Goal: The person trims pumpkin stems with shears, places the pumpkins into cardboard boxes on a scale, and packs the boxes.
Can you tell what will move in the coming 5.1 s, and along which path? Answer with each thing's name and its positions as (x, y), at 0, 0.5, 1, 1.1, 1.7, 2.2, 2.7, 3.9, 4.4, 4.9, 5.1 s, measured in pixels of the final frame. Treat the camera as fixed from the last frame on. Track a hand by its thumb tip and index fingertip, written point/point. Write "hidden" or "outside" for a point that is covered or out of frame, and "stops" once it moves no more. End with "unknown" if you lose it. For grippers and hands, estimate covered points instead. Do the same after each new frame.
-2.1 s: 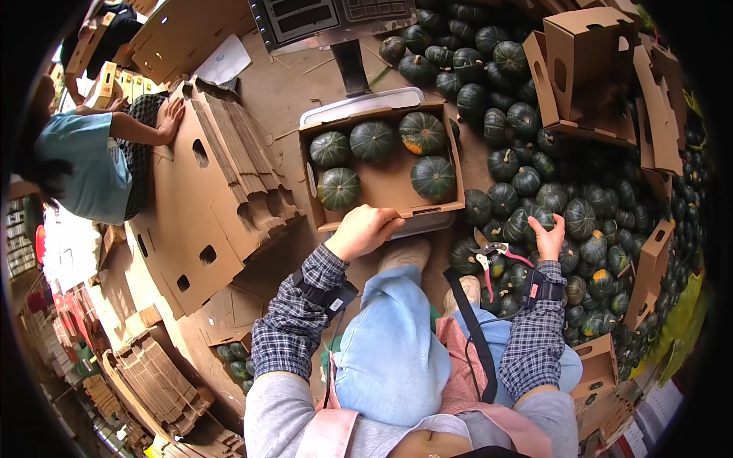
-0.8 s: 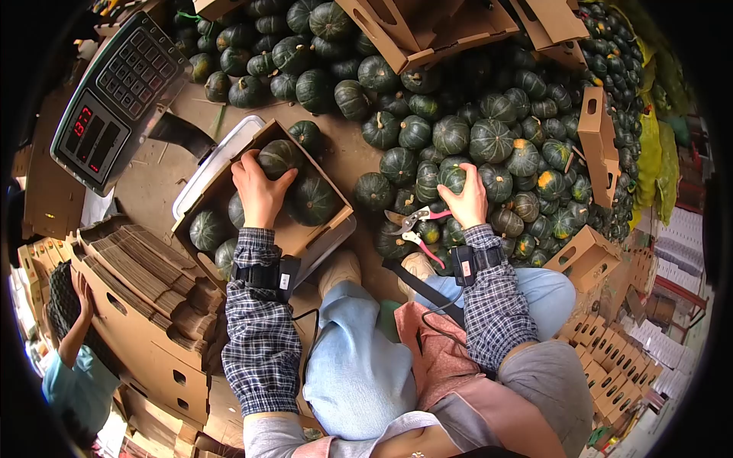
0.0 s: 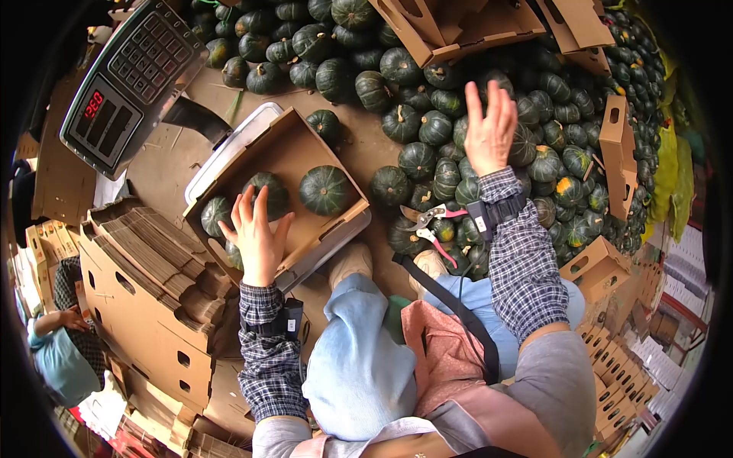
pink-handled pruning shears: (428, 221) (428, 221) (428, 221) (427, 223) (446, 228) (407, 224) (412, 153) (326, 109) (344, 108) (418, 120) (396, 142)
green pumpkin with orange patch: (493, 89) (485, 106) stops
dark green pumpkin: (417, 159) (417, 163) (328, 203) (320, 207) (328, 218) (349, 220) (320, 198) (281, 159) stops
small dark green pumpkin: (324, 126) (324, 126) (324, 126) (324, 126) (324, 126) (324, 126) (324, 126) hidden hidden (369, 157) (323, 210)
left hand: (289, 216)/(262, 186) (267, 221)/(241, 189) (307, 199)/(340, 182) (293, 197)/(334, 181) (277, 198)/(343, 189) (301, 189)/(368, 205) (285, 184)/(326, 184) (304, 218)/(296, 203) (344, 232)/(338, 219) (326, 205)/(316, 170) (292, 201)/(314, 175)
right hand: (480, 116)/(473, 82) (422, 171)/(410, 155) (364, 245)/(385, 177) (415, 239)/(449, 188) (448, 270)/(463, 230) (428, 265)/(435, 212) (429, 169)/(437, 145) (317, 127)/(316, 107) (330, 136)/(345, 114) (373, 156)/(376, 138) (355, 195)/(363, 165)

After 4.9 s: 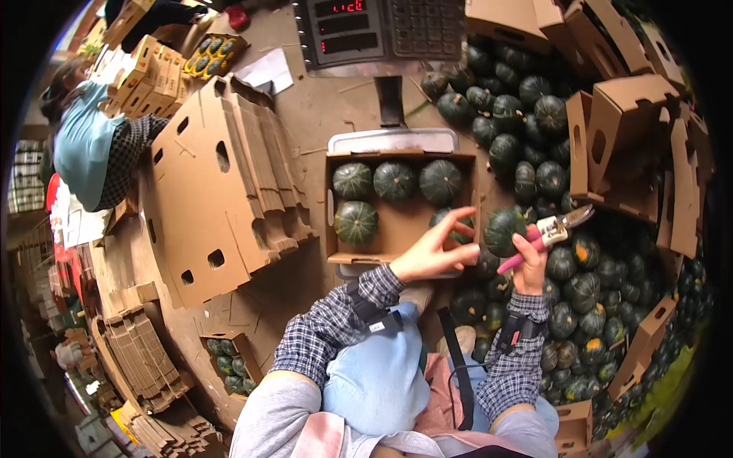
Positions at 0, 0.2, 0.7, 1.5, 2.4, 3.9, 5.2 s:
pink-handled pruning shears: (550, 231) (532, 239) (545, 292) (600, 409) (608, 396) (635, 419) (660, 173)
open cardboard box: (401, 208) (401, 208) (401, 208) (407, 192) (410, 237) (233, 358) hidden
open cardboard box: (628, 137) (628, 137) (628, 137) (628, 137) (628, 137) (628, 137) (655, 105)
dark green pumpkin: (440, 182) (440, 182) (440, 182) (440, 182) (443, 248) (224, 357) hidden
small dark green pumpkin: (505, 232) (453, 245) (409, 228) (408, 223) (404, 277) (219, 373) hidden
left hand: (473, 245)/(474, 215) (452, 224)/(469, 216) (409, 246)/(396, 208) (415, 249)/(427, 264) (376, 285)/(375, 284) (245, 382)/(252, 375) (357, 289)/(363, 273)
right hand: (515, 236)/(523, 225) (494, 253)/(507, 236) (517, 301)/(523, 284) (583, 410)/(594, 384) (597, 391)/(593, 375) (612, 410)/(629, 390) (631, 183)/(654, 160)

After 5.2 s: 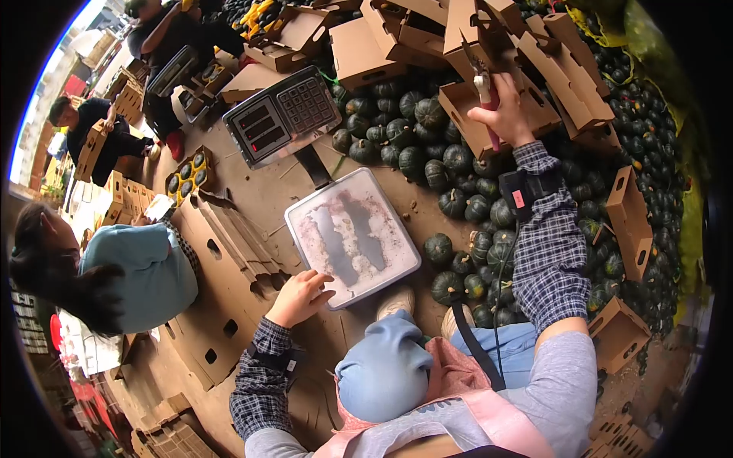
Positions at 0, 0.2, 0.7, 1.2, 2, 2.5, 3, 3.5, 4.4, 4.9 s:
pink-handled pruning shears: (484, 86) (523, 221) (516, 208) (490, 252) (536, 254) (536, 197) (535, 175) (479, 227) (516, 240) (574, 226)
open cardboard box: (475, 46) (473, 105) (354, 242) stops
small striped green pumpkin: hidden hidden hidden (500, 260) (400, 230) (375, 221) stops
green pumpkin with yellow patch: hidden hidden hidden hidden hidden hidden hidden (427, 218) (375, 235) (340, 234)
left hand: (331, 294)/(331, 281) (318, 272)/(307, 227) (354, 295)/(350, 288) (416, 296)/(424, 274) (404, 229)/(403, 210) (390, 232)/(376, 199) (394, 249)/(387, 218) (423, 203)/(419, 199) (388, 242)/(378, 218) (410, 245)/(403, 212)
right hand: (473, 111)/(483, 83) (540, 232)/(532, 190) (508, 237)/(520, 211) (500, 272)/(505, 246) (515, 255)/(538, 244) (513, 198)/(519, 203) (512, 174)/(534, 191) (456, 241)/(476, 219) (502, 245)/(517, 247) (548, 227)/(572, 235)

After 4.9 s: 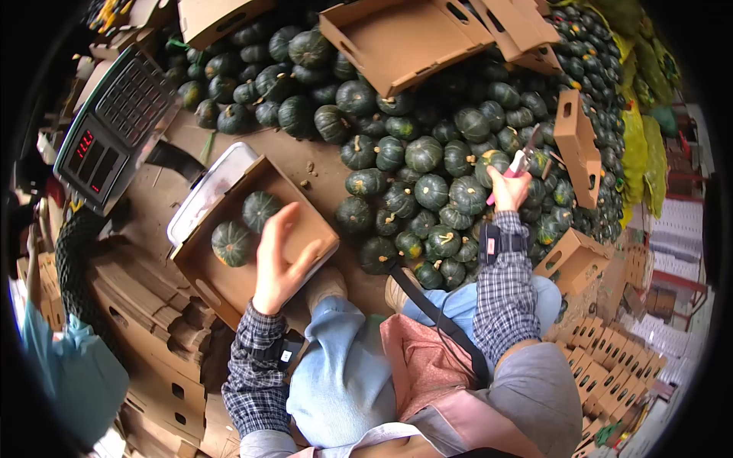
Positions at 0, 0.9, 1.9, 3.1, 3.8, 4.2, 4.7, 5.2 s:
pink-handled pruning shears: (520, 163) (420, 227) (448, 175) (487, 105) (497, 85) (422, 184) (369, 235) (358, 248)
green pumpkin with orange spot: (493, 167) (289, 243) (296, 221) stops
small green pumpkin: (431, 190) (431, 190) (430, 193) (273, 258) stops
large green pumpkin: hidden hidden hidden hidden hidden (359, 214) (234, 265) (267, 275)
left hand: (318, 245)/(296, 204) (305, 253)/(286, 219) (336, 277)/(331, 247) (286, 270)/(265, 242) (294, 252)/(276, 228) (355, 253)/(330, 196) (235, 271)/(224, 260) (275, 284)/(248, 260)
right hand: (489, 167)/(518, 172) (410, 246)/(417, 228) (426, 194)/(446, 187) (469, 120)/(492, 107) (506, 101)/(511, 80) (385, 220)/(377, 184) (350, 264)/(355, 229) (338, 285)/(347, 252)

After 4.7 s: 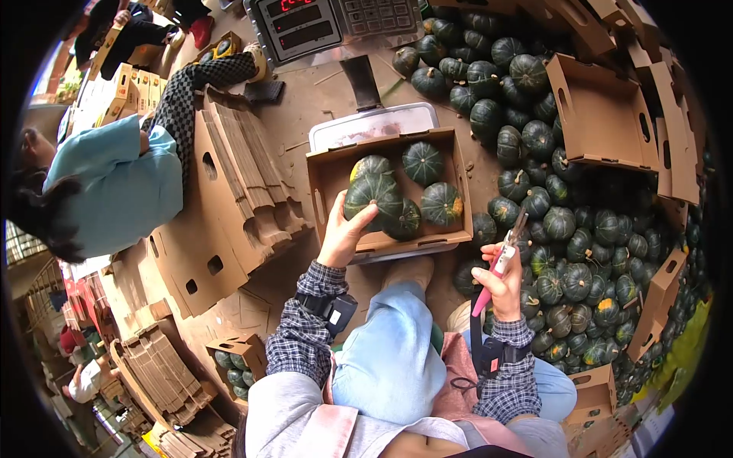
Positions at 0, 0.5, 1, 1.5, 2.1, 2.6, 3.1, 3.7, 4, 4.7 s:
pink-handled pruning shears: (503, 258) (486, 262) (514, 208) (555, 270) (566, 249) (596, 306) (537, 334) (561, 304) (546, 295) (559, 258)
large green pumpkin: (373, 200) (398, 230) (427, 249) (517, 270) (550, 262) stops
small green pumpkin with curly stem: hidden hidden hidden hidden (528, 301) (528, 301) (525, 307) (529, 271) (513, 269) (518, 238)
left hand: (374, 206)/(364, 190) (407, 243)/(395, 207) (435, 262)/(435, 225) (516, 267)/(520, 241) (496, 289)/(515, 288) (518, 305)/(528, 278) (524, 319)/(522, 288) (530, 233)/(545, 255) (518, 223)/(534, 251) (518, 198)/(536, 237)
right hand: (474, 270)/(493, 246) (454, 280)/(474, 259) (512, 220)/(531, 204) (528, 277)/(536, 259) (555, 263)/(578, 253) (588, 303)/(580, 302) (527, 330)/(525, 327) (552, 327)/(582, 302) (544, 318)/(573, 286) (564, 273)/(575, 265)

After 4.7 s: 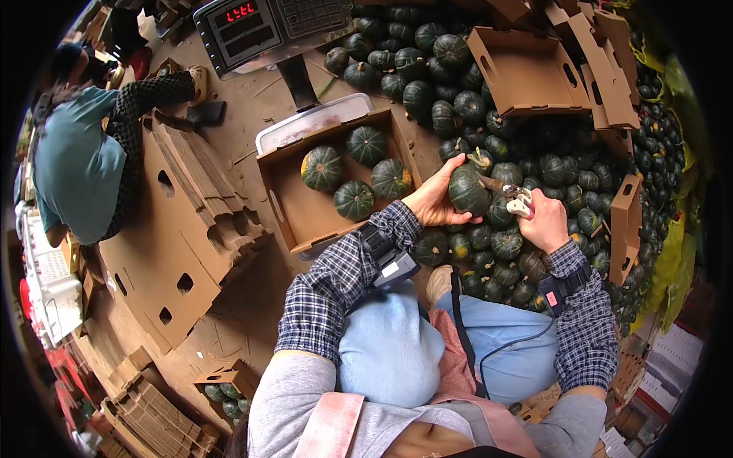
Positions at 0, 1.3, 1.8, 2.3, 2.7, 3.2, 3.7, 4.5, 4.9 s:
pink-handled pruning shears: (513, 198) (473, 146) (477, 143) (489, 157) (477, 204) (460, 210) (539, 221) (584, 228) (550, 203)
small green pumpkin with curly stem: (470, 190) (321, 207) (313, 210) stops
dark green pumpkin: hidden hidden hidden (485, 168) (413, 196) (414, 204) (472, 208) (435, 197) (435, 197)
ribbed green pumpkin: hidden hidden hidden hidden (558, 227) (558, 227) (558, 227) (562, 223) (434, 197)
left hand: (460, 152)/(487, 184) (347, 203)/(326, 172) (370, 193)/(359, 166) (409, 216)/(410, 192) (392, 160)/(431, 165) (409, 164)/(440, 178) (491, 205)/(484, 188) (500, 219)/(498, 200) (422, 173)/(452, 166)
right hand: (522, 210)/(530, 200) (478, 163)/(492, 153) (471, 159)/(493, 155) (477, 170)/(502, 163) (462, 218)/(483, 188) (468, 225)/(480, 202) (529, 230)/(539, 231) (568, 226)/(574, 224) (530, 212)/(531, 197)

